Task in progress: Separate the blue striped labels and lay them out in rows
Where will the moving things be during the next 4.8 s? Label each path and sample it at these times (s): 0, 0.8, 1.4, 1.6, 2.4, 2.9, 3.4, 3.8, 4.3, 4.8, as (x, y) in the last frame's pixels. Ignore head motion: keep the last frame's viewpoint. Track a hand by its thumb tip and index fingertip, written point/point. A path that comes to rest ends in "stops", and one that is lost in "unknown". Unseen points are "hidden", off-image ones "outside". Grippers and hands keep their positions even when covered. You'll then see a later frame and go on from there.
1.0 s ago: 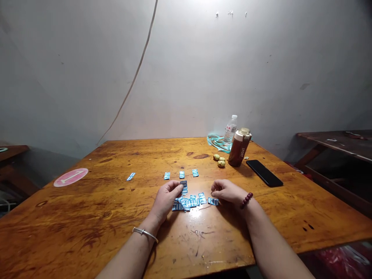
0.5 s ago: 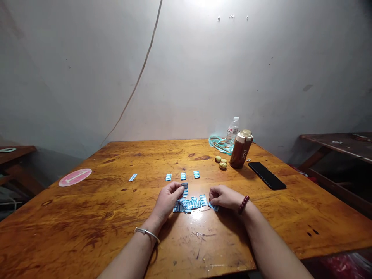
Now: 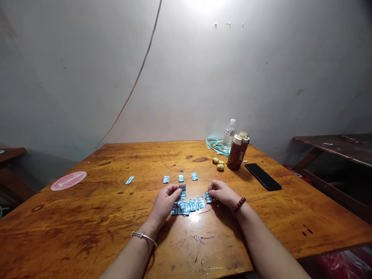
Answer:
right hand: (210, 193)/(209, 192) (205, 203)/(201, 195) (199, 200)/(196, 200) (196, 209)/(193, 203) (198, 194)/(199, 199) (202, 194)/(200, 196) (201, 191)/(200, 194) (202, 193)/(200, 195) (200, 206)/(202, 202) (202, 193)/(204, 193)

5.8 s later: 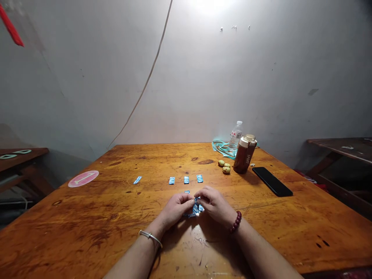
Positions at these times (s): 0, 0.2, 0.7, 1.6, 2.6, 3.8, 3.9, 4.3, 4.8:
stack of blue striped labels: (196, 203) (196, 204) (196, 202) (189, 196) (184, 190) (193, 196) (194, 196) (177, 186) (180, 189)
left hand: (197, 200)/(196, 207) (197, 201)/(196, 207) (196, 199)/(197, 204) (189, 193)/(190, 194) (183, 188)/(183, 189) (193, 194)/(194, 197) (194, 195)/(195, 197) (176, 184)/(177, 184) (180, 187)/(179, 188)
right hand: (199, 200)/(195, 199) (198, 201)/(196, 203) (196, 205)/(190, 197) (199, 193)/(199, 196) (199, 205)/(190, 202) (197, 193)/(198, 196) (197, 192)/(198, 196) (194, 201)/(193, 198) (192, 203)/(191, 204)

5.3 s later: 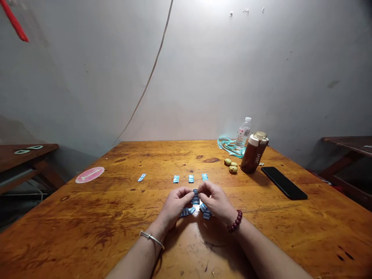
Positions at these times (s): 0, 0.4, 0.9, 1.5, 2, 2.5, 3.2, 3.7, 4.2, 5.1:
stack of blue striped labels: (196, 196) (196, 197) (194, 194) (194, 196) (194, 196) (197, 193) (172, 195) stops
pile of blue striped labels: (196, 211) (196, 211) (196, 211) (196, 211) (196, 211) (196, 211) (200, 223) (207, 218) (211, 214) (199, 217)
left hand: (195, 193)/(196, 196) (195, 195)/(194, 197) (193, 193)/(196, 193) (192, 193)/(197, 196) (193, 192)/(199, 198) (195, 194)/(196, 202) (211, 231)/(213, 207) unknown
right hand: (200, 194)/(199, 195) (199, 193)/(198, 194) (199, 191)/(198, 192) (199, 193)/(200, 193) (199, 192)/(200, 194) (202, 188)/(201, 190) (178, 191)/(176, 191) (178, 193)/(175, 192) (202, 183)/(201, 185) (207, 207)/(205, 202)

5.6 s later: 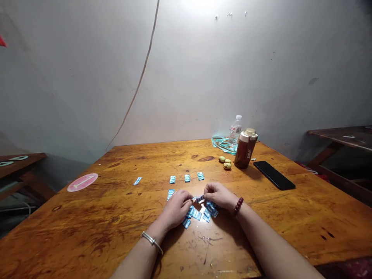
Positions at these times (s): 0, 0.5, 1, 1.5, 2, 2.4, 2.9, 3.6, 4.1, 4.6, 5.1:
stack of blue striped labels: (199, 199) (200, 202) (173, 183) (166, 181) (160, 179) (152, 179) (151, 178) (167, 182) (173, 184) (176, 187) (188, 196)
left hand: (191, 201)/(195, 202) (197, 200)/(200, 203) (174, 182)/(175, 181) (168, 180)/(168, 178) (162, 177)/(162, 177) (153, 177)/(154, 177) (152, 176)/(154, 176) (169, 180)/(169, 180) (174, 182)/(176, 184) (178, 184)/(178, 187) (191, 193)/(192, 196)
right hand: (206, 197)/(205, 198) (204, 195)/(201, 197) (203, 196)/(198, 190) (204, 197)/(201, 198) (201, 193)/(199, 193) (168, 206)/(172, 192) (169, 203)/(172, 192) (192, 208)/(189, 203) (186, 220)/(186, 211) (187, 213)/(186, 215) (193, 197)/(193, 202)

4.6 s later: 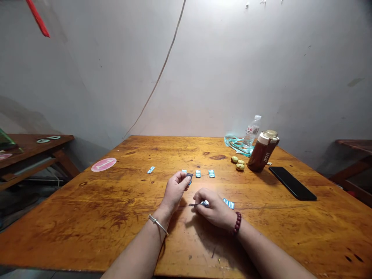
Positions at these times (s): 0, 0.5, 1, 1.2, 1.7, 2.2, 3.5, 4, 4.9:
stack of blue striped labels: (189, 179) (201, 190) (204, 192) (205, 193) (205, 189) (205, 191) (195, 182) (196, 183) (204, 190)
left hand: (192, 177)/(191, 180) (204, 187)/(204, 191) (206, 189)/(208, 195) (208, 191)/(210, 196) (207, 191)/(204, 193) (206, 190)/(205, 194) (195, 180)/(195, 182) (197, 181)/(196, 183) (205, 187)/(206, 190)
right hand: (198, 206)/(197, 208) (205, 191)/(205, 196) (208, 187)/(206, 191) (208, 188)/(206, 191) (206, 187)/(208, 190) (205, 188)/(207, 191) (210, 192)/(208, 188) (205, 208)/(199, 206) (206, 186)/(208, 189)

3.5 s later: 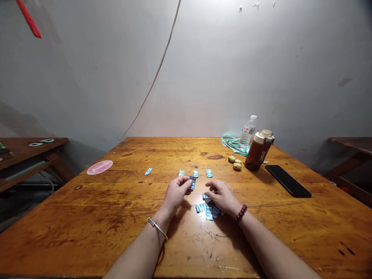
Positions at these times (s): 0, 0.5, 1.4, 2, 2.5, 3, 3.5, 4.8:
stack of blue striped labels: (192, 183) (194, 184) (202, 191) (203, 192) (203, 192) (206, 191) (203, 191) (198, 187)
left hand: (192, 181)/(193, 183) (194, 181)/(194, 184) (202, 187)/(204, 190) (203, 189)/(204, 192) (201, 187)/(209, 190) (206, 189)/(207, 191) (203, 189)/(203, 192) (198, 184)/(199, 186)
right hand: (208, 192)/(206, 188) (203, 208)/(197, 207) (203, 186)/(205, 189) (204, 187)/(204, 188) (205, 186)/(206, 189) (206, 187)/(207, 189) (210, 187)/(210, 186) (222, 189)/(223, 191)

